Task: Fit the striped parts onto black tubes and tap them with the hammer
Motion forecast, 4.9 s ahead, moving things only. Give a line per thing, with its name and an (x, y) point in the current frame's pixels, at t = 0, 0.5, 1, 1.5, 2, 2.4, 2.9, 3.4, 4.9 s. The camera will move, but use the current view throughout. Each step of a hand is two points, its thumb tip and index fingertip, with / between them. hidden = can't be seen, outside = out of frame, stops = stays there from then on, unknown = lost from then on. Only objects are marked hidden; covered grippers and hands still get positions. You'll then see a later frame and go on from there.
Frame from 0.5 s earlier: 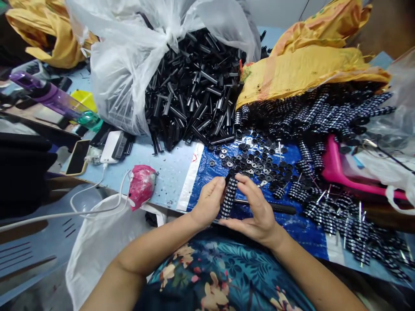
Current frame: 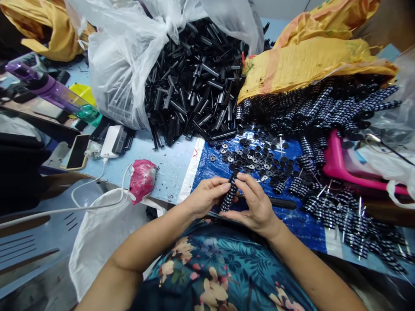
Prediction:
small hammer: (272, 202) (247, 186) (213, 200) (230, 199) (240, 198) (240, 198) (240, 198) (240, 198) (231, 194)
black tube: (224, 194) (206, 177) (204, 175) hidden hidden hidden hidden hidden hidden
striped part: (230, 194) (203, 180) (202, 180) hidden hidden hidden hidden hidden hidden
black tube: hidden hidden hidden hidden hidden (220, 160) (229, 162) (238, 173) (205, 173)
striped part: hidden hidden hidden hidden hidden (327, 93) (260, 176) (248, 171) (203, 177)
left hand: (233, 188)/(234, 188) (208, 184)/(203, 181) (211, 183)/(205, 177) (169, 228)/(171, 220) (231, 134)/(231, 139) (224, 154)/(220, 155) (238, 162)/(237, 166) (254, 183)/(245, 178) (209, 181)/(204, 178)
right hand: (223, 213)/(239, 182) (249, 195)/(243, 186) (220, 204)/(214, 198) (230, 201)/(230, 194) (297, 153)/(291, 152) (318, 98)/(337, 91) (273, 155)/(256, 165) (263, 160)/(242, 161) (234, 192)/(234, 198)

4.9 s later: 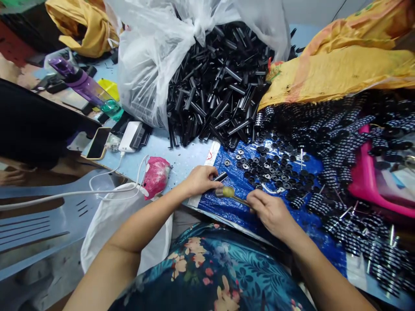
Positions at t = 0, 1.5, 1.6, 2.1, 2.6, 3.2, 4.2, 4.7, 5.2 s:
black tube: hidden hidden hidden (225, 168) (241, 179) (247, 181) (217, 175) (215, 180) (154, 215)
striped part: hidden hidden hidden (341, 155) (284, 185) (259, 178) (220, 175) (192, 193) (152, 219)
left hand: (224, 185)/(218, 182) (227, 135)/(224, 141) (233, 137)/(228, 144) (235, 157)/(229, 161) (250, 179)/(246, 186) (270, 191)/(258, 191) (228, 181)/(226, 176) (222, 189)/(215, 184) (171, 219)/(172, 204)
right hand: (251, 201)/(249, 207) (328, 179)/(319, 172) (343, 164)/(350, 159) (335, 162)/(360, 155) (302, 164)/(276, 169) (254, 203)/(280, 160) (254, 210)/(251, 200) (250, 205)/(244, 195) (256, 213)/(252, 206)

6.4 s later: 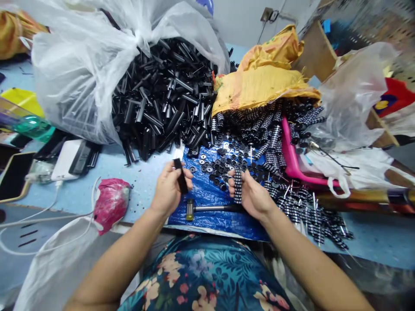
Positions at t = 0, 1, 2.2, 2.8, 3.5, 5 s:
small hammer: (222, 208) (222, 208) (210, 215) (215, 210) (224, 209) (224, 209)
black tube: (181, 176) (203, 189) (181, 192) (75, 279) hidden hidden
striped part: (238, 186) (213, 205) (180, 197) (75, 282) hidden hidden
black tube: hidden hidden hidden hidden (173, 138) (210, 193)
left hand: (184, 168)/(183, 165) (203, 184)/(211, 191) (187, 198)/(178, 192) (136, 253)/(139, 236) (174, 146)/(173, 145) (210, 187)/(214, 195)
right hand: (247, 170)/(230, 175) (208, 220)/(220, 189) (207, 216)/(199, 210) (215, 213)/(217, 206) (267, 155)/(259, 156) (208, 221)/(223, 191)

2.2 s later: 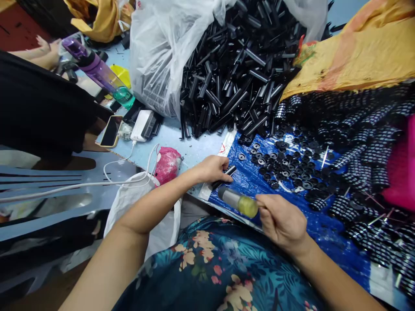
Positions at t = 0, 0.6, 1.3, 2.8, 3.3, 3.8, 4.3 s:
small hammer: (258, 207) (257, 204) (272, 207) (272, 207) (272, 207) (274, 187) (239, 199)
black tube: (226, 175) (146, 213) hidden hidden hidden hidden hidden
striped part: (224, 179) (146, 216) hidden hidden hidden hidden hidden
black tube: hidden hidden (234, 116) (268, 185) (257, 196) (228, 172) (227, 171)
striped part: hidden hidden hidden (271, 197) (263, 197) (226, 176) (225, 175)
left hand: (231, 182)/(223, 174) (187, 213)/(189, 201) (233, 125)/(232, 124) (271, 178)/(269, 189) (270, 190)/(265, 190) (231, 182)/(225, 176) (231, 180)/(225, 174)
right hand: (255, 207)/(247, 198) (258, 207)/(261, 200) (354, 161)/(338, 160) (257, 212)/(295, 187) (250, 217)/(278, 182) (278, 199)/(272, 190) (246, 204)/(240, 197)

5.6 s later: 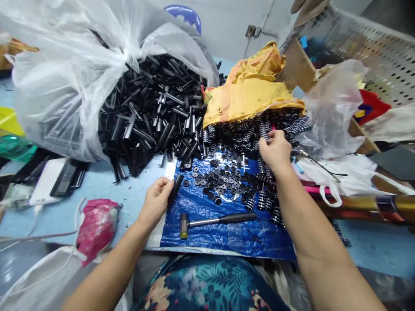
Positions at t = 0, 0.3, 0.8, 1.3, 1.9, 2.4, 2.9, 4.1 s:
black tube: (174, 191) (179, 197) (189, 189) (192, 197) (197, 209) (201, 210) (195, 218) (79, 295)
striped part: (264, 134) (253, 183) (223, 210) (219, 214) (206, 209) (207, 223) (198, 218) (79, 302)
left hand: (174, 180)/(171, 190) (179, 189)/(178, 187) (186, 193)/(190, 186) (190, 196)/(191, 193) (214, 218)/(205, 220) (202, 205)/(207, 215) (200, 211)/(202, 210) (102, 302)/(109, 279)
right hand: (262, 139)/(267, 136) (270, 170)/(266, 173) (227, 191)/(214, 194) (223, 193)/(212, 198) (203, 237)/(214, 204) (202, 242)/(216, 210) (202, 247)/(212, 209) (217, 229)/(214, 224)

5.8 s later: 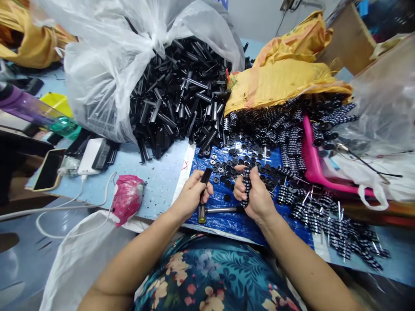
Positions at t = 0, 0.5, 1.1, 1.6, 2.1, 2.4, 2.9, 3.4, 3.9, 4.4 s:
small hammer: (232, 210) (232, 210) (232, 210) (232, 210) (222, 194) (207, 213) (226, 212) (235, 210) stops
black tube: (204, 181) (216, 188) (218, 204) (207, 198) (194, 188) (195, 188) (110, 258) hidden hidden hidden
striped part: (246, 187) (227, 185) (223, 206) (209, 200) (192, 191) (194, 192) (108, 262) hidden hidden hidden
black tube: hidden hidden hidden hidden hidden hidden hidden (162, 164) (181, 172) (189, 169)
left hand: (209, 183)/(208, 181) (232, 196)/(223, 198) (226, 194)/(226, 193) (212, 190)/(209, 190) (201, 195)/(193, 193) (201, 196)/(193, 191) (149, 223)/(152, 212) (161, 163)/(156, 169) (186, 174)/(188, 173) (191, 177)/(191, 172)
right hand: (254, 166)/(237, 169) (220, 216)/(238, 174) (220, 221)/(233, 191) (223, 219)/(228, 194) (227, 201)/(224, 197) (215, 218)/(210, 211) (228, 216)/(228, 210) (257, 183)/(253, 183) (285, 138)/(290, 133) (271, 128)/(286, 105)

